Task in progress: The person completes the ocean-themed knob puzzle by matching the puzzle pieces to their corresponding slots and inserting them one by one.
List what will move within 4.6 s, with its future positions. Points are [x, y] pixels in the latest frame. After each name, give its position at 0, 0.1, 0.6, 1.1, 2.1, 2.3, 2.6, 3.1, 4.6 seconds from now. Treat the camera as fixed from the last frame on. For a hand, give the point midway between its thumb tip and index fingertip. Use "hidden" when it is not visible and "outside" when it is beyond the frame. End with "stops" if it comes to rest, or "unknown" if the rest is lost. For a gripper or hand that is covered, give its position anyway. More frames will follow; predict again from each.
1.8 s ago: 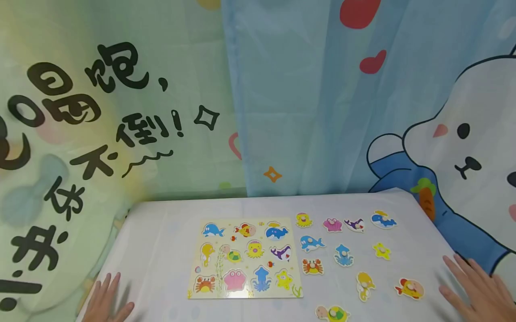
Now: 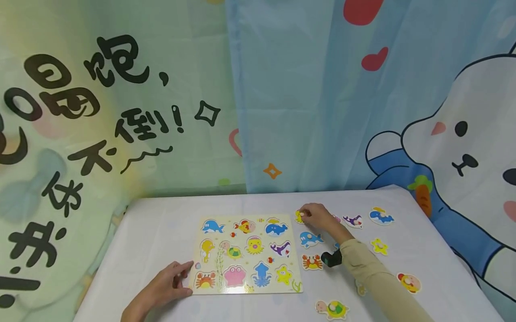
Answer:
yellow octopus puzzle piece: [302, 216] [302, 217] [303, 214] [256, 242] stops
right hand: [309, 213] [309, 212] [311, 211] [270, 236] [264, 243] [265, 242] [265, 243] [264, 242] [316, 235]

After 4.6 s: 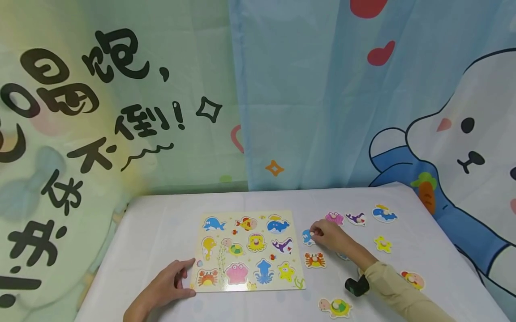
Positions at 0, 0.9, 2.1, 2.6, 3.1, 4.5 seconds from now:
light blue dolphin puzzle piece: [311, 236] [311, 236] [213, 223] stops
right hand: [319, 233] [318, 232] [231, 220] [226, 221] [227, 221] [391, 212]

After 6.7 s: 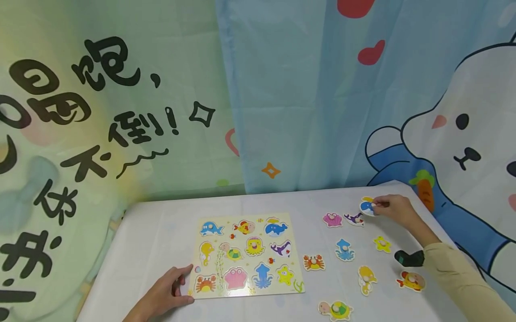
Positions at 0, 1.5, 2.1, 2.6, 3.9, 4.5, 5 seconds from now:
blue spouting whale puzzle piece: [371, 207] [275, 225] stops
right hand: [379, 205] [287, 221] [284, 225] [285, 225] [284, 222] [334, 215] [338, 217]

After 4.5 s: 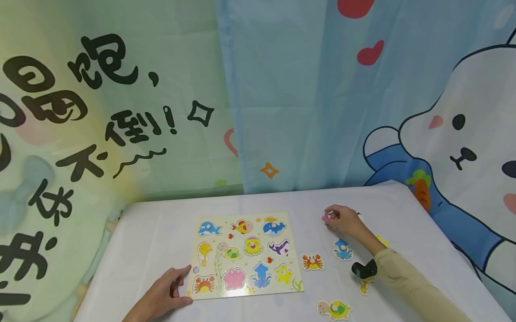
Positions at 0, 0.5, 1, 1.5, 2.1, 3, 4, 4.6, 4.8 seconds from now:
pink shell puzzle piece: [331, 218] [330, 219] [330, 218] [319, 219] [277, 242] [233, 278] stops
right hand: [332, 215] [336, 216] [336, 216] [325, 216] [286, 240] [247, 272] stops

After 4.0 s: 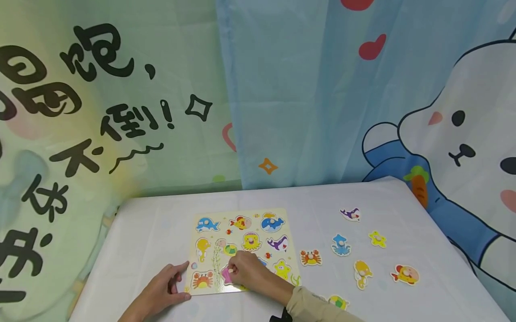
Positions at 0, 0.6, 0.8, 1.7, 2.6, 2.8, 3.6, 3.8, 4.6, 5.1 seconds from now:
blue squid puzzle piece: [341, 244] [341, 244] [341, 244] [341, 244] [341, 244] [340, 244] [301, 248] [278, 257] [259, 270] [258, 271]
right hand: [244, 269] [244, 268] [245, 270] [332, 236] [347, 241] [347, 241] [309, 244] [289, 253] [270, 265] [271, 266]

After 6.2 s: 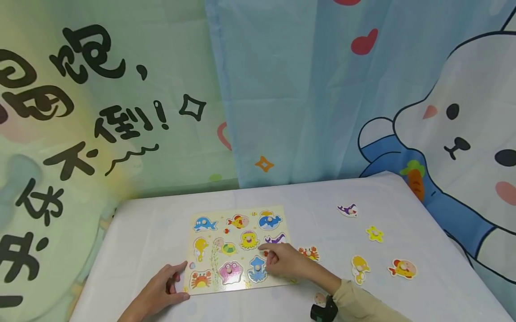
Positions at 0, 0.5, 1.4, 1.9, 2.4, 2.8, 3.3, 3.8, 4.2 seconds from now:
orange crab puzzle piece: [309, 255] [308, 254] [307, 249] [273, 250] [217, 267] [199, 280] stops
right hand: [274, 255] [317, 252] [316, 248] [283, 248] [232, 264] [217, 277] [217, 278] [217, 278] [216, 283]

